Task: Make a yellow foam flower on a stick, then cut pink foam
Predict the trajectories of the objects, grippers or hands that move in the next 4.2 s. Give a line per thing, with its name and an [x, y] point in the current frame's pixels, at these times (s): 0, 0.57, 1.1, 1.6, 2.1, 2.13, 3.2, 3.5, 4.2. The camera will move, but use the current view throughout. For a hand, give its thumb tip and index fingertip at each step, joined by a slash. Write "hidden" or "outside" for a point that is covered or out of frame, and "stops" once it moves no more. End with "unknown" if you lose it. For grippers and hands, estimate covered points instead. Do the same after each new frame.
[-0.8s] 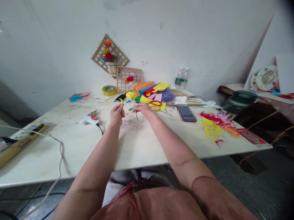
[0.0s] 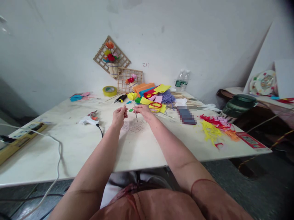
yellow foam flower on a stick: [133, 98] [133, 99] [132, 100] [130, 101] [127, 102] [127, 102] [127, 102] [126, 101] [124, 101]
right hand: [131, 108]/[133, 109] [131, 108]/[133, 110] [131, 109]/[132, 111] [129, 111]/[130, 112] [129, 112]/[129, 114] [129, 112]/[129, 114] [127, 113]/[128, 115] stops

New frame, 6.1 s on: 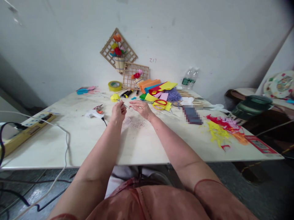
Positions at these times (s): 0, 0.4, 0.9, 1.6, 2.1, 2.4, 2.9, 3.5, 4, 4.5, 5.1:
yellow foam flower on a stick: [116, 98] [116, 97] [114, 95] [116, 94] [117, 90] [124, 89] [134, 94] [138, 100] [134, 101] [131, 103] [137, 100]
left hand: [123, 100]/[122, 103] [123, 100]/[121, 103] [123, 99]/[119, 103] [125, 99]/[122, 103] [125, 97]/[127, 101] [130, 100]/[129, 102] [134, 103]/[133, 104] [135, 106]/[134, 107] [133, 107]/[130, 110] [132, 108]/[130, 111] [132, 105]/[132, 106]
right hand: [132, 106]/[128, 108] [137, 104]/[134, 101] [134, 108]/[134, 113] [131, 113]/[133, 115] [132, 111]/[134, 113] [135, 110]/[135, 111] [140, 100]/[139, 101] [138, 104]/[138, 106] [136, 105]/[136, 107] [134, 106]/[135, 107] [140, 102]/[139, 102]

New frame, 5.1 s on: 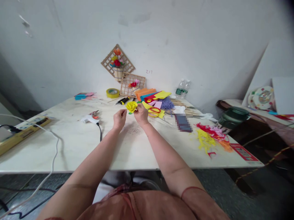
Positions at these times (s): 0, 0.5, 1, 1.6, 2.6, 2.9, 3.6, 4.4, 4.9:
left hand: [126, 112]/[127, 112] [128, 110]/[126, 109] [129, 108]/[128, 106] [128, 104]/[127, 103] [126, 101]/[124, 102] [127, 101]/[125, 102] [128, 104]/[127, 104] [126, 103]/[126, 103] [128, 105]/[128, 105]
right hand: [135, 109]/[133, 109] [138, 110]/[136, 110] [136, 108]/[134, 106] [136, 108]/[133, 105] [142, 105]/[139, 104] [143, 103]/[142, 102] [140, 107]/[141, 108] [146, 100]/[147, 102] [149, 101]/[148, 100]

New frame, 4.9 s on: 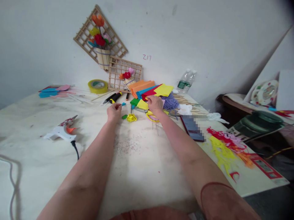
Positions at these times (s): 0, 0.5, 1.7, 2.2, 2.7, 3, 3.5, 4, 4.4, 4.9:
pink foam sheet: [163, 103] [163, 103] [163, 103] [163, 103] [158, 102] [158, 100] [161, 98] [171, 88] [152, 109] [145, 131]
left hand: [121, 106]/[121, 106] [124, 107]/[124, 108] [127, 113]/[132, 110] [127, 113]/[132, 110] [126, 113]/[132, 112] [126, 112]/[130, 110] [126, 112]/[128, 108] [120, 104]/[119, 105] [111, 103]/[112, 106] [122, 111]/[124, 117]
right hand: [149, 100]/[147, 99] [162, 103]/[163, 99] [158, 106]/[163, 105] [161, 106]/[162, 105] [158, 105]/[159, 105] [158, 103]/[159, 104] [163, 98]/[164, 99] [169, 87]/[168, 90] [151, 107]/[144, 104] [141, 120]/[133, 118]

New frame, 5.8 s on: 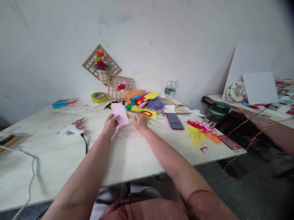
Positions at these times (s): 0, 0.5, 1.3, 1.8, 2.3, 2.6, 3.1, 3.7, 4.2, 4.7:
pink foam sheet: [120, 114] [120, 114] [119, 114] [123, 114] [126, 128] [126, 133] stops
left hand: [119, 116]/[117, 115] [120, 116]/[119, 113] [120, 115]/[118, 112] [115, 112]/[117, 110] [128, 118]/[127, 122] [130, 125]/[128, 127] [130, 126]/[131, 127] [130, 128]/[131, 128] [130, 126]/[129, 129] [130, 126]/[129, 129]
right hand: [134, 116]/[134, 118] [133, 121]/[127, 117] [129, 119]/[131, 114] [133, 116]/[132, 115] [132, 122]/[129, 121] [134, 122]/[132, 122] [134, 124]/[132, 124] stops

